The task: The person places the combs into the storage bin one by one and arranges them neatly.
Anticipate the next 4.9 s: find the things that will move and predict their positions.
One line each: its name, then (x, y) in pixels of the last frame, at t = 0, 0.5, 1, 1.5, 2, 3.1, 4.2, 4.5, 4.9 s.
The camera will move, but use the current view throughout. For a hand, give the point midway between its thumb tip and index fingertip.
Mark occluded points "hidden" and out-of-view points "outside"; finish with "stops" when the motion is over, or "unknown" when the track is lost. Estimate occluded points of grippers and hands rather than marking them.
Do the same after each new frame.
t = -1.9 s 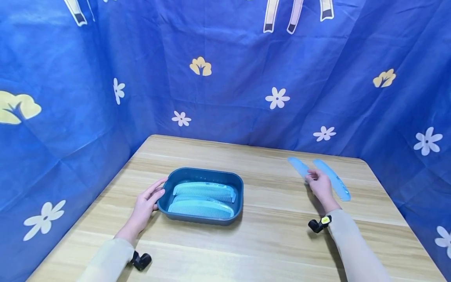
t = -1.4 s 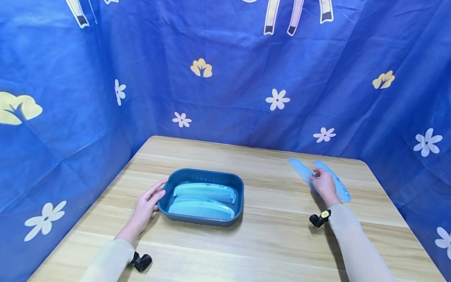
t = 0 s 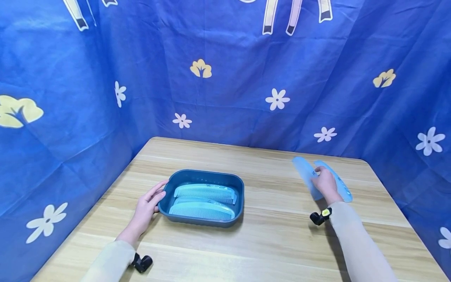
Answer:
light blue plastic comb: (308, 176) (305, 175) (299, 174) (292, 173) (284, 172) (260, 181) (230, 187) (221, 186) (211, 189)
right hand: (304, 174) (300, 173) (294, 173) (287, 172) (280, 171) (255, 178) (224, 182) (216, 182) (206, 185)

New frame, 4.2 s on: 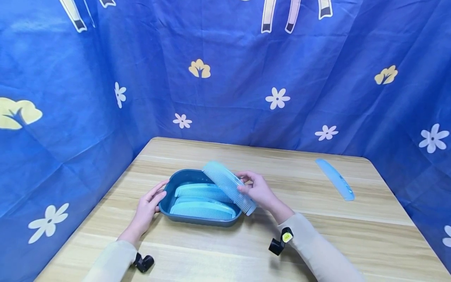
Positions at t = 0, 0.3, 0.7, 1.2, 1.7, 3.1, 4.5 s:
light blue plastic comb: (230, 186) (221, 186) (211, 189) (206, 197) (202, 206) (203, 210) (203, 210)
right hand: (224, 182) (216, 182) (206, 185) (201, 192) (199, 199) (208, 190) (247, 179)

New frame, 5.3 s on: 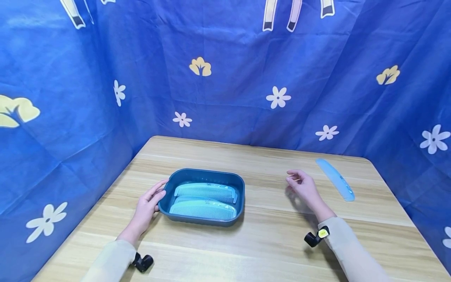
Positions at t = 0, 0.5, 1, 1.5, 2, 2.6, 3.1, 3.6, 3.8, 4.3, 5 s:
right hand: (276, 177) (290, 176) (299, 175) (313, 175) (325, 173) (333, 176) (332, 180) (330, 181) (330, 181) (329, 179) (329, 176)

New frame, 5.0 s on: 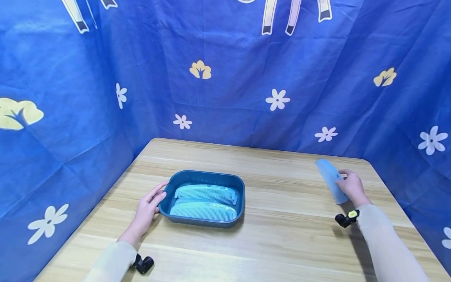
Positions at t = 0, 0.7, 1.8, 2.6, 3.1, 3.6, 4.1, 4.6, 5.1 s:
light blue plastic comb: (332, 180) (325, 179) (309, 175) (299, 175) (290, 174) (280, 172) (269, 170) (256, 169) (244, 168)
right hand: (329, 177) (320, 176) (304, 172) (294, 171) (285, 171) (275, 168) (264, 167) (252, 165) (239, 164)

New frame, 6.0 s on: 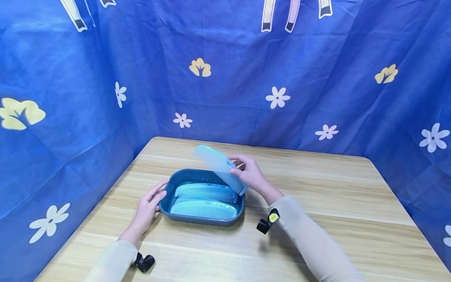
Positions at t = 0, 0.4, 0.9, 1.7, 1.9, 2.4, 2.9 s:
light blue plastic comb: (222, 168) (216, 171) (212, 180) (208, 191) stops
right hand: (217, 165) (211, 168) (205, 176) (205, 178) (206, 176) (211, 175) (212, 173)

